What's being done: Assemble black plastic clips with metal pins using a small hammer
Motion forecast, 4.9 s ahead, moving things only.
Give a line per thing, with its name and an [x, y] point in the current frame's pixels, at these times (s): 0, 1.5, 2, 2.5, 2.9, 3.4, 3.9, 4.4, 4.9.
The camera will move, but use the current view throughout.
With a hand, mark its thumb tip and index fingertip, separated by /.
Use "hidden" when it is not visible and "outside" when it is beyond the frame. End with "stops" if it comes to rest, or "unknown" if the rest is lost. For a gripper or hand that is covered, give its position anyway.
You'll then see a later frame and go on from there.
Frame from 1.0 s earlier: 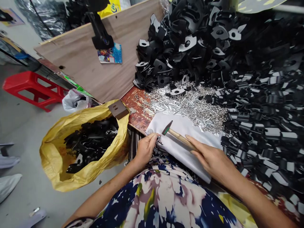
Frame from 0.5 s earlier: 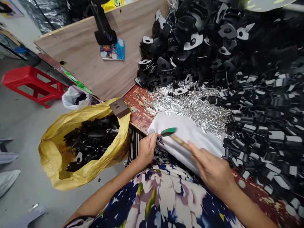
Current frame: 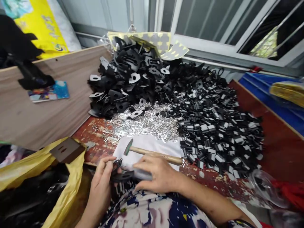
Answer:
black plastic clip with holed plate: [123, 174] [133, 158] [134, 158] [134, 159] [137, 157] [134, 161] [125, 160] [126, 160] [122, 159]
left hand: [115, 162]/[117, 161] [120, 151]/[130, 148] unknown

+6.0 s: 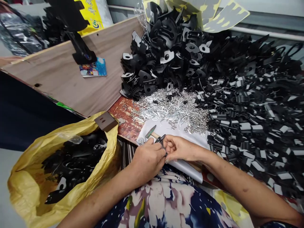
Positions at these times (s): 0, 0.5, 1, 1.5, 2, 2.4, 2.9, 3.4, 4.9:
black plastic clip with holed plate: [161, 143] [152, 141] [152, 137] [157, 138] [156, 140] [158, 142] [144, 145] [147, 149] [89, 144]
bottle with blue knitted sleeve and pink cap: hidden hidden hidden hidden outside outside outside outside [85, 81]
small metal pin: hidden hidden hidden [155, 139] [155, 140] [155, 140] [145, 140] [146, 143] hidden
left hand: [165, 156]/[162, 161] [149, 144]/[146, 149] [143, 133]/[150, 139] [152, 133]/[156, 136] [153, 133]/[155, 135] [152, 133]/[155, 135] [146, 135]/[151, 137] [142, 138]/[146, 138] [81, 131]/[90, 138]
right hand: [164, 162]/[165, 149] [162, 136]/[165, 139] [166, 139]/[164, 140] [159, 138]/[158, 141] [159, 139]/[157, 144] [159, 136]/[158, 139] [156, 141]/[156, 143] [149, 142]/[151, 146] [84, 103]/[97, 86]

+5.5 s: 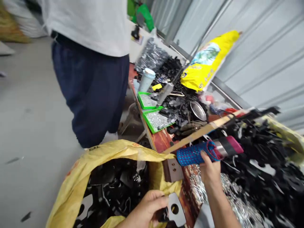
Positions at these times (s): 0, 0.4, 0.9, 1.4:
black plastic clip with holed plate: [172, 210] [168, 198] [169, 199] [171, 197]
bottle with blue knitted sleeve and pink cap: [209, 152] [211, 150] [202, 148] [206, 152]
left hand: [169, 197]/[167, 209] [166, 188]/[164, 200] stops
right hand: [202, 150]/[209, 143] [201, 151]/[218, 146] [192, 150]/[207, 147] [217, 171]/[222, 163]

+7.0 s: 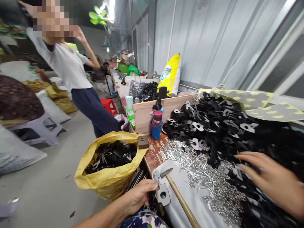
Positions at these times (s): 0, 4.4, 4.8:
black plastic clip with holed plate: [160, 195] [159, 178] [154, 178]
left hand: [159, 184]/[157, 192] [157, 174]/[158, 174] [152, 170]/[153, 175]

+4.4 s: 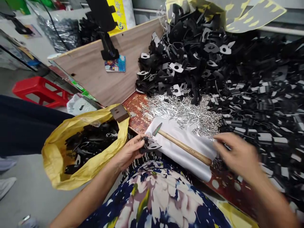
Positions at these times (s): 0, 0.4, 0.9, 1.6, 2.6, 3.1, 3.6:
small wooden-handled hammer: [182, 146] [178, 142] [181, 146] [179, 155] [170, 145] [179, 143] [185, 150]
black plastic clip with holed plate: [150, 142] [146, 144] [150, 143] [156, 146] [154, 145] hidden hidden
left hand: [146, 140]/[148, 138] [140, 138]/[143, 141] [146, 137]/[149, 134] [154, 138]/[155, 140] [151, 136]/[156, 140] unknown

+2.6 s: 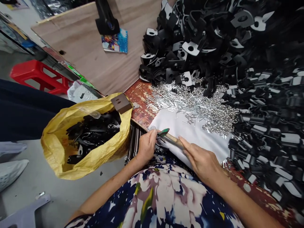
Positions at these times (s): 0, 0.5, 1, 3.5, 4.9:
small wooden-handled hammer: [178, 143] [187, 140] [194, 148] stops
right hand: [191, 152]/[182, 138] [191, 145]/[187, 136] [214, 98]/[212, 93] [294, 215]/[280, 201] [205, 161]/[200, 151]

